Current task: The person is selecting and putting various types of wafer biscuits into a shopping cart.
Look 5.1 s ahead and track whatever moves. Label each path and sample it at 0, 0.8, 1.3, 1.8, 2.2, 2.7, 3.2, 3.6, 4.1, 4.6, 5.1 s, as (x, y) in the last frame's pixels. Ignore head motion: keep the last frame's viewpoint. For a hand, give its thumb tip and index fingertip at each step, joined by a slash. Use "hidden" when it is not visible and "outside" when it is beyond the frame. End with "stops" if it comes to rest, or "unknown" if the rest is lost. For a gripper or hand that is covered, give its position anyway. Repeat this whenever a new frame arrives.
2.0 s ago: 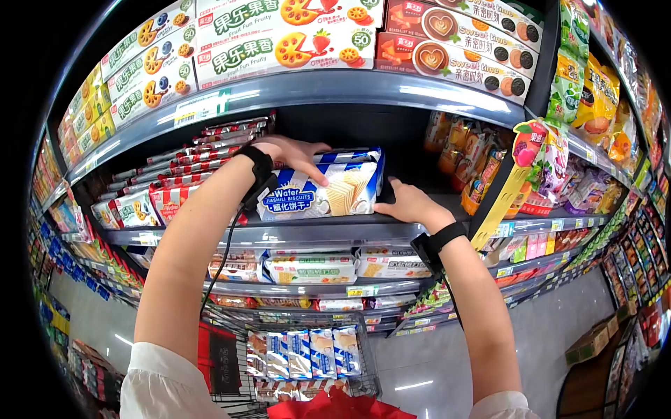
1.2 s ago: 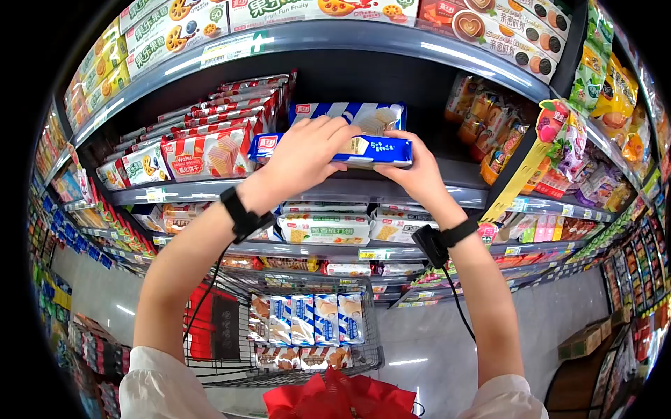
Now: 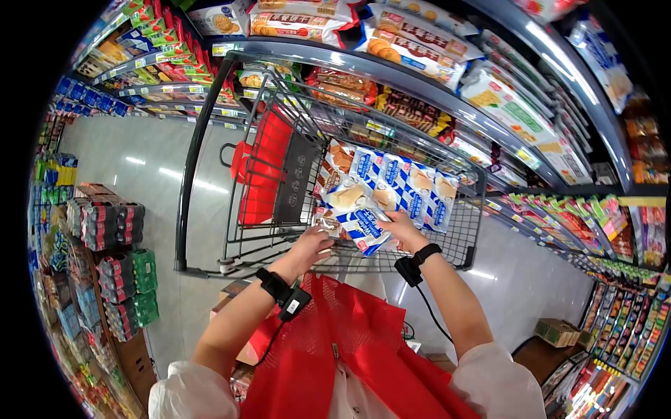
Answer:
blue and white wafer pack: (356, 215) (347, 228) (343, 225) (344, 228) (345, 227) (349, 215) stops
blue and white wafer pack: (585, 30) (585, 30) (585, 30) (585, 30) (585, 30) (585, 30) (585, 30) (578, 29) (597, 53) (556, 209) (449, 224)
left hand: (327, 230)/(325, 225) (360, 223)/(356, 215) (345, 219)/(348, 220) (339, 221)/(342, 221) (366, 235)/(360, 225) (356, 199)/(357, 201) (351, 156)/(351, 141) (448, 155)/(457, 137) (462, 174)/(467, 152) (549, 195)/(559, 144) (421, 226)/(420, 203)
right hand: (375, 220)/(374, 218) (364, 219)/(364, 215) (371, 217)/(374, 212) (384, 224)/(386, 225) (402, 231)/(400, 231) (413, 211)/(415, 210) (549, 177)/(556, 168) unknown

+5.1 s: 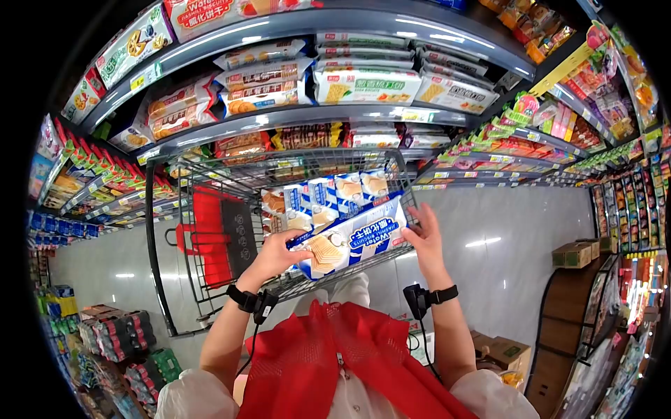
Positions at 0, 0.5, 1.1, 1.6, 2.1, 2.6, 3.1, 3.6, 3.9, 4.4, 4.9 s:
blue and white wafer pack: (349, 238) (370, 223) (352, 252) stops
left hand: (310, 253)/(305, 234) (288, 242)/(286, 233) (298, 237)/(298, 231) (342, 235)/(343, 233) (351, 264)/(346, 267) (350, 255)/(344, 259) (358, 172)/(358, 167) (434, 63)/(438, 50) (367, 119)/(367, 106) (350, 133)/(353, 116) (342, 113)/(349, 87)
right hand: (404, 228)/(414, 208) (393, 228)/(397, 230) (369, 244)/(376, 241) (381, 240)/(386, 243) (381, 240)/(383, 244) (378, 233)/(379, 236) (437, 119)/(427, 111) outside outside outside (427, 44)/outside

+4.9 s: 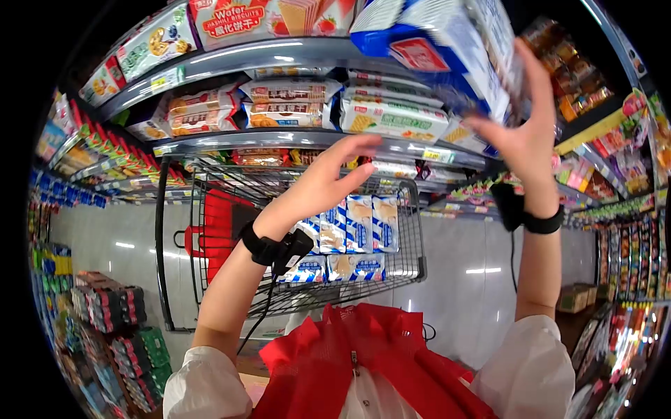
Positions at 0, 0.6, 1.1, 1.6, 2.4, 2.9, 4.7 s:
blue and white wafer pack: (446, 58) (261, 218) (300, 248) (325, 227) (287, 226) (288, 228) (261, 221)
wire shopping cart: (296, 236) (296, 236) (296, 236) (296, 236) (296, 236) (296, 236) (276, 233)
left hand: (366, 166)/(377, 138) (231, 203)/(244, 199) (256, 241)/(262, 243) (315, 247)/(317, 249) (278, 239)/(273, 235) (287, 250)/(291, 230) (168, 220)/(148, 202)
right hand: (466, 116)/(508, 48) (278, 244)/(279, 238) (323, 256)/(324, 254) (319, 245)/(317, 248) (290, 248)/(294, 238) (306, 252)/(307, 247) (404, 255)/(409, 250)

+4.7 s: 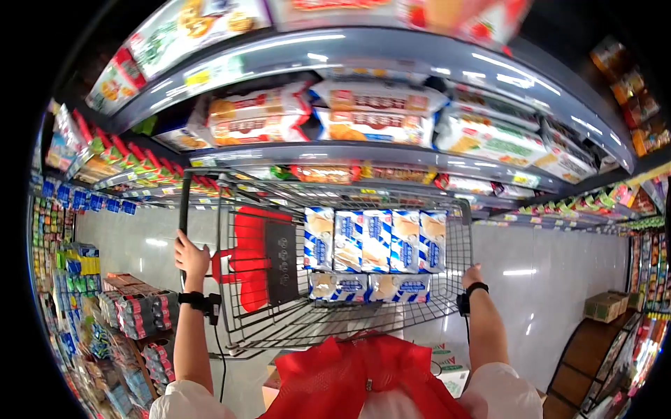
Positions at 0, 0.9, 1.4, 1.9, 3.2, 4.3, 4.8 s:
wire shopping cart: (333, 260) (279, 269) (283, 264) (282, 262) (293, 282) (287, 292) (287, 292)
red and white wafer pack: (398, 15) (398, 15) (398, 15) (398, 15) (398, 15) outside outside
left hand: (203, 246)/(177, 227) (178, 250)/(153, 234) (179, 252)/(152, 239) (175, 254)/(151, 242) (182, 239)/(161, 226) (227, 231)/(212, 185) (246, 265)/(201, 214)
right hand: (464, 275)/(469, 269) (422, 305)/(427, 304) (413, 310)/(424, 299) (408, 308)/(419, 301) (409, 312)/(412, 309) unknown

